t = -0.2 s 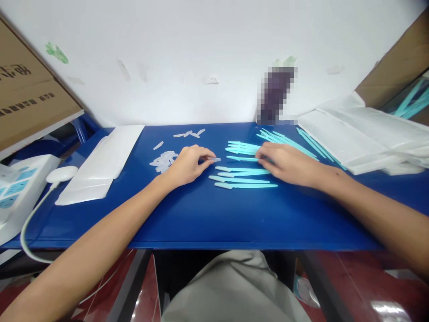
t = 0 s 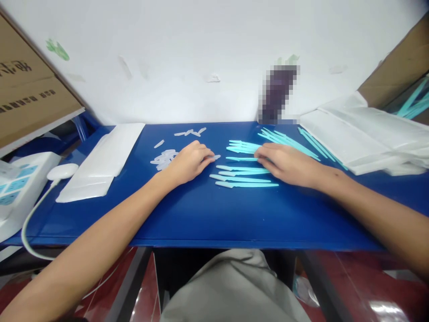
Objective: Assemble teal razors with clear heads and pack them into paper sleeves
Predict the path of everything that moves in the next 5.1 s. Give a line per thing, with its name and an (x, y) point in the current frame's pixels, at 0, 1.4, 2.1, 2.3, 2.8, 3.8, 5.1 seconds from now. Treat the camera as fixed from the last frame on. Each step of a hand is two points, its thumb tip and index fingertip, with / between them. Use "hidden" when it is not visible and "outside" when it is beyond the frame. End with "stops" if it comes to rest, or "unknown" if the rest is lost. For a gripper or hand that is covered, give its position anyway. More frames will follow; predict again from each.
clear razor cap: hidden (204, 155) (219, 156) (218, 154) (222, 154) hidden hidden
clear razor cap: hidden hidden hidden hidden hidden (210, 151) (224, 153)
left hand: (214, 159)/(214, 160) (203, 155)/(207, 153) (212, 155)/(214, 157) (211, 154)/(212, 157) (212, 151)/(218, 152) (207, 148)/(207, 149) (219, 156)/(223, 158)
right hand: (259, 160)/(259, 164) (259, 155)/(251, 156) (255, 156)/(250, 157) (254, 153)/(249, 155) (249, 156)/(240, 154) (257, 151)/(253, 153) (254, 157)/(247, 157)

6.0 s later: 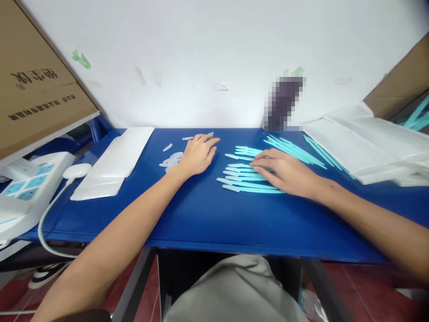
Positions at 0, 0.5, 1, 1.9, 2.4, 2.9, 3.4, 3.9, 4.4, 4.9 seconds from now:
clear razor cap: hidden hidden (220, 145) (221, 150) (228, 152) (233, 156) (238, 158) hidden hidden hidden
clear razor cap: hidden hidden hidden hidden hidden hidden hidden (219, 151) (230, 157) (232, 157)
left hand: (216, 148)/(220, 141) (214, 151)/(218, 140) (217, 151)/(214, 153) (221, 151)/(225, 151) (226, 150)/(228, 150) (228, 155)/(231, 158) (215, 147)/(216, 140) (216, 152)/(223, 149) (224, 155)/(230, 158) (226, 158)/(229, 160)
right hand: (257, 167)/(250, 167) (264, 159)/(255, 159) (263, 165)/(255, 165) (267, 158)/(256, 155) (264, 159)/(256, 159) (258, 157)/(247, 157) (258, 160)/(250, 159) (261, 163)/(253, 164) (262, 160)/(254, 159) (261, 158)/(255, 156)

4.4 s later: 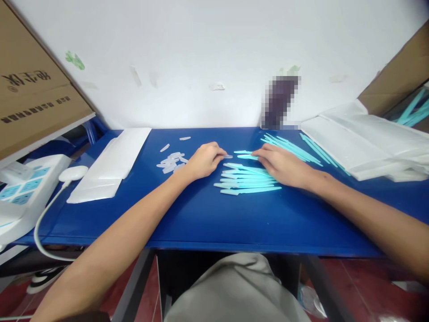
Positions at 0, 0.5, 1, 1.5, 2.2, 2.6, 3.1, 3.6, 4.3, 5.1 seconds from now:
teal razor: (249, 152) (249, 152) (249, 152) (249, 152) (249, 152) (256, 155) (259, 144) (258, 151) (257, 153) (252, 153)
clear razor cap: (185, 139) (185, 139) (185, 139) (185, 139) (204, 146) (217, 150) (221, 148) (219, 151) (221, 148) (228, 154)
left hand: (221, 155)/(228, 157) (224, 158)/(227, 160) (224, 157)/(229, 160) (225, 158)/(229, 160) (198, 144)/(199, 138) (214, 155)/(223, 151) (220, 147)/(225, 144) (215, 150)/(220, 151) (223, 147)/(224, 149) (222, 154)/(226, 157)
right hand: (259, 159)/(251, 158) (259, 157)/(252, 155) (257, 157)/(250, 158) (258, 158)/(251, 159) (265, 156)/(253, 150) (266, 155)/(257, 155) (268, 150)/(257, 147) (266, 154)/(259, 153) (265, 155)/(256, 154) (261, 153)/(250, 152)

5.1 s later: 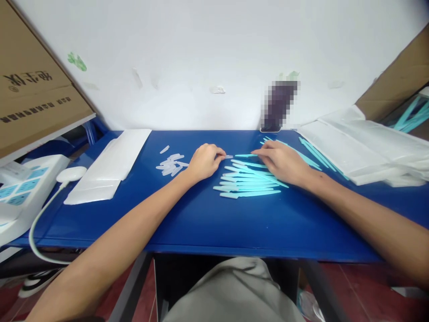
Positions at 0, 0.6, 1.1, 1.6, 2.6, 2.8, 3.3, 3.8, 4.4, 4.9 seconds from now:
bunch of teal razors: (249, 180) (249, 180) (250, 179) (248, 171) (251, 180) (256, 175) (314, 122) (300, 132) (294, 144) (261, 149)
left hand: (222, 156)/(225, 159) (225, 156)/(229, 160) (224, 149)/(227, 151) (217, 145)/(215, 150) (183, 124)/(190, 135) (179, 119)/(186, 133) (212, 140)/(215, 137) (222, 151)/(222, 142) (208, 119)/(209, 118) (292, 86)/(304, 109)
right hand: (260, 155)/(250, 155) (255, 157)/(243, 156) (250, 174)/(245, 162) (255, 178)/(246, 164) (260, 180)/(249, 177) (265, 173)/(260, 175) (283, 133)/(284, 137) (282, 134)/(294, 151) (272, 144)/(279, 153) (234, 157)/(249, 168)

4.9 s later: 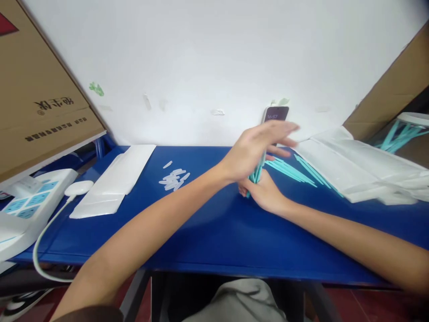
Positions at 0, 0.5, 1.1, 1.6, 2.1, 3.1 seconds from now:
bunch of teal razors: (256, 170) (238, 169) (232, 172) (244, 164) (234, 162) (226, 177)
white paper sleeve: (129, 169) (129, 169) (129, 169) (129, 169) (108, 110) (177, 132)
left hand: (279, 120)/(292, 136) (263, 110)/(275, 136) (262, 135)/(264, 134) (161, 151)/(145, 137) (113, 104)/(121, 103) (180, 128)/(204, 135)
right hand: (233, 176)/(247, 186) (221, 168)/(229, 164) (217, 176)/(227, 172) (224, 164)/(233, 174) (219, 168)/(233, 174) (226, 182)/(231, 184)

